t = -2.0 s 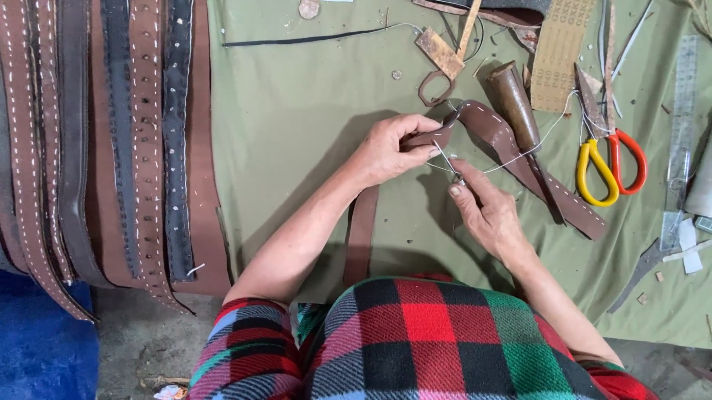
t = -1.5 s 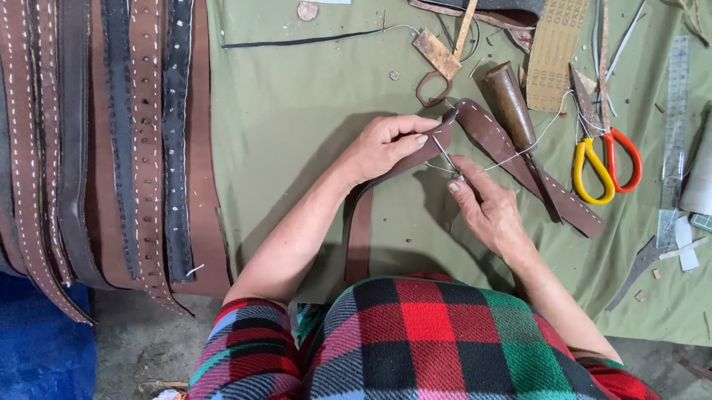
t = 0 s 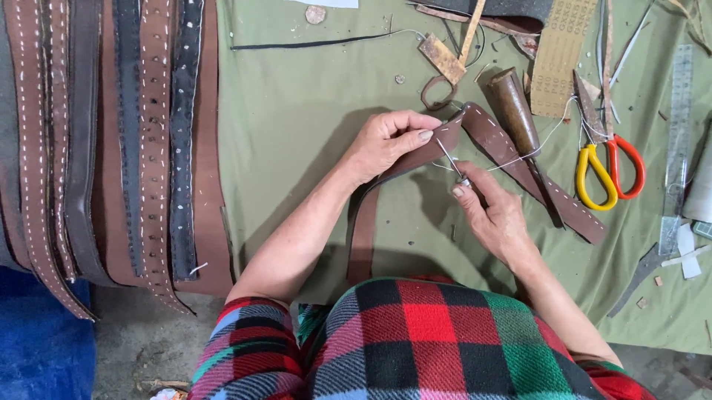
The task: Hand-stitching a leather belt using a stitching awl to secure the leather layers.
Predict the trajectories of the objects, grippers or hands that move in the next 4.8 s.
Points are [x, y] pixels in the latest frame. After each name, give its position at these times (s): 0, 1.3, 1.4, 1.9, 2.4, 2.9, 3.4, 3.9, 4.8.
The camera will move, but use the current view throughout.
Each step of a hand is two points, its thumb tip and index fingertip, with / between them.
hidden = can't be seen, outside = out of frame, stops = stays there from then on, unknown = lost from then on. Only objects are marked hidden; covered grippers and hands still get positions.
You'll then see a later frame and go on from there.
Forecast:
brown leather belt with white stitching thread: [447, 131] [492, 144] [495, 148] [536, 192] [551, 205] [545, 206] [535, 201] [526, 192] [497, 165]
wooden-handled stitching awl: [465, 183] [456, 188] [456, 188] [473, 212] hidden hidden hidden hidden hidden
left hand: [432, 135]/[438, 123] [458, 165]/[471, 163] [461, 172]/[475, 169] [503, 218]/[507, 215] [511, 242]/[528, 233] [494, 239]/[471, 212] [494, 237]/[490, 236] [482, 223]/[489, 200] [466, 198]/[466, 199]
right hand: [453, 186]/[454, 161] [451, 193]/[452, 175] [449, 193]/[451, 177] [492, 202]/[463, 187] [529, 189]/[487, 192] [531, 197]/[489, 197] [512, 197]/[470, 186] [503, 183]/[464, 174] [489, 184]/[453, 181]

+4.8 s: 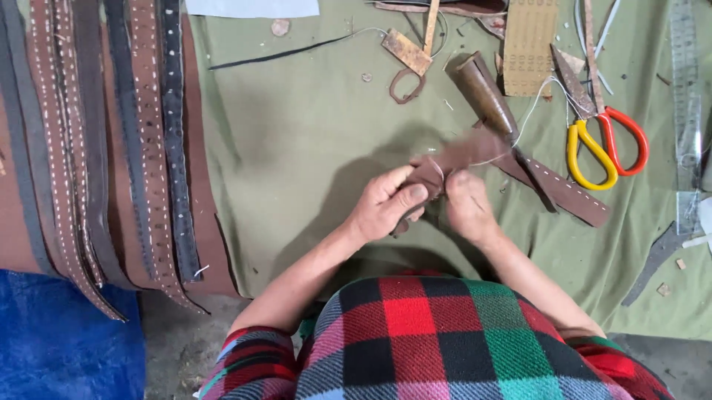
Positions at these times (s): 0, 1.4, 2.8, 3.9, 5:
brown leather belt with white stitching thread: [454, 156] [434, 193] [423, 194] [413, 190] [420, 176]
left hand: [425, 191]/[428, 192] [402, 209]/[409, 221] [393, 201]/[410, 174] [390, 206]/[389, 208] [399, 202]/[399, 204]
right hand: [455, 175]/[424, 175] [454, 247]/[421, 252] [448, 250]/[421, 256] [451, 241]/[425, 245] [453, 237]/[429, 235]

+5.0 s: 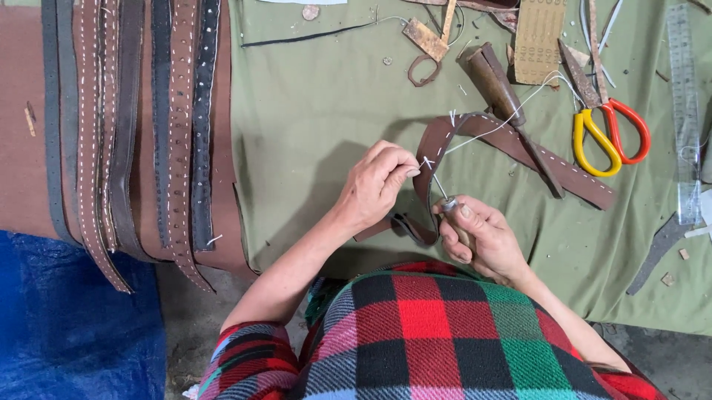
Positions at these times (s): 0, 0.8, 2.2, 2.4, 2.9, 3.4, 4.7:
brown leather belt with white stitching thread: [434, 140] [431, 139] [428, 146] [430, 145] [428, 146] [427, 147] [388, 124]
wooden-handled stitching awl: [451, 208] [441, 205] [440, 193] [443, 194] [441, 192] [445, 199] [467, 178]
left hand: [413, 165]/[413, 167] [413, 167]/[417, 165] [417, 152]/[416, 158] [420, 152]/[419, 157] [419, 151]/[414, 155] [420, 152]/[416, 157] [390, 140]/[384, 112]
right hand: [462, 206]/[439, 205] [448, 207]/[431, 207] [442, 202]/[435, 190] [441, 206]/[433, 193] [437, 207]/[436, 186] [447, 208]/[436, 198] [455, 192]/[469, 166]

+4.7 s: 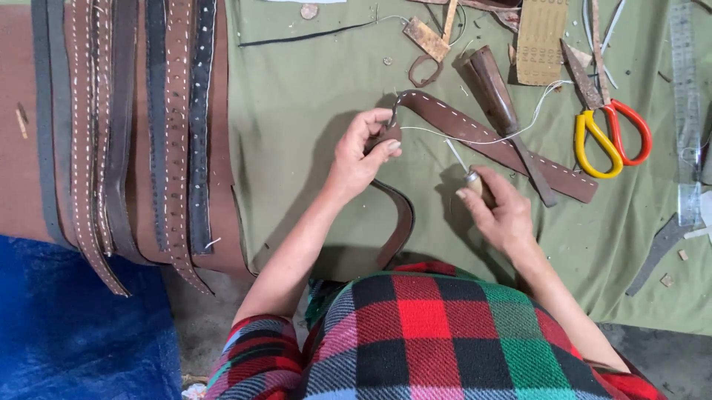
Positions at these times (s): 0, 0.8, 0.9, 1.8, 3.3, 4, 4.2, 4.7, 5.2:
brown leather belt with white stitching thread: [392, 127] [391, 131] [393, 132] [401, 125] [408, 126] [393, 128] stops
wooden-handled stitching awl: [473, 181] [481, 187] [481, 187] [481, 187] [481, 187] [462, 161] [477, 166] [437, 193] [424, 181]
left hand: [394, 143]/[388, 115] [392, 147]/[387, 135] [391, 147]/[387, 134] [397, 149]/[395, 139] [399, 151]/[398, 144] [392, 144]/[381, 139] [394, 143]/[382, 133] [388, 142]/[387, 131] [387, 145]/[389, 134]
right hand: [459, 195]/[473, 169] [419, 164]/[425, 140] [420, 157]/[425, 132] [418, 135]/[419, 121] [420, 151]/[425, 135] [448, 172]/[457, 157] [470, 173]/[480, 154] [443, 206]/[447, 176] [427, 191]/[433, 165]

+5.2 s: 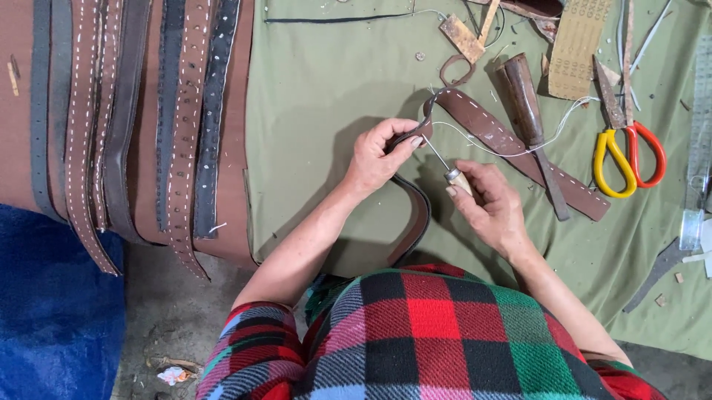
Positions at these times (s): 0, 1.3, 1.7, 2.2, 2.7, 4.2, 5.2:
wooden-handled stitching awl: [457, 180] [455, 176] [456, 178] [451, 172] [446, 173] [443, 162] [433, 158]
left hand: [416, 139]/[419, 127] [419, 139]/[421, 127] [423, 141]/[424, 130] [420, 139]/[423, 126] [417, 138]/[421, 127] [408, 138]/[408, 133] [405, 133]/[402, 125]
right hand: [450, 191]/[459, 164] [450, 186]/[458, 160] [449, 190]/[452, 167] [442, 183]/[447, 157] [438, 185]/[447, 159] [433, 176]/[436, 152] [430, 167]/[425, 153]

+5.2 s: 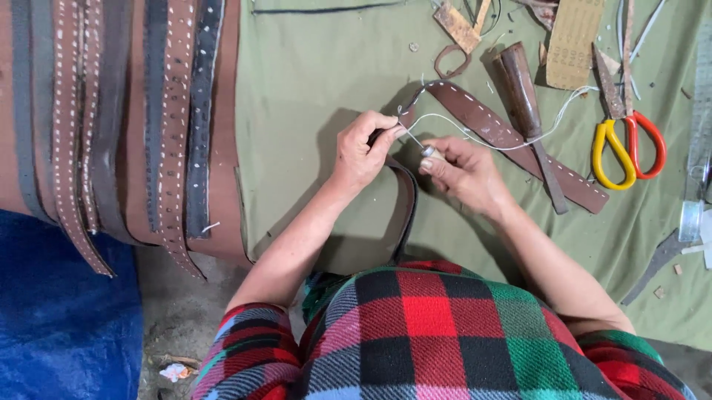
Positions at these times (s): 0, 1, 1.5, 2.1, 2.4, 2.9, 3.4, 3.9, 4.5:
brown leather belt with white stitching thread: [407, 116] [424, 116] [430, 117] [448, 143] [453, 159] [460, 195] [461, 219] [471, 223] [475, 255]
wooden-handled stitching awl: [429, 153] [440, 168] [440, 168] [449, 196] [450, 208] [449, 236] [449, 261] [458, 281] [462, 289]
left hand: [400, 128]/[397, 120] [412, 142]/[414, 137] [423, 145]/[424, 136] [436, 175]/[439, 145] [440, 195]/[443, 167] [429, 205]/[444, 196] [434, 232]/[445, 204] [441, 289]/[453, 248] [448, 278]/[466, 264]
right hand: [427, 162]/[421, 148] [438, 176]/[436, 155] [434, 178]/[441, 151] [441, 206]/[445, 181] [442, 220]/[449, 193] [445, 249]/[449, 223] [443, 275]/[449, 250] [449, 292]/[457, 270] [455, 299]/[461, 276]

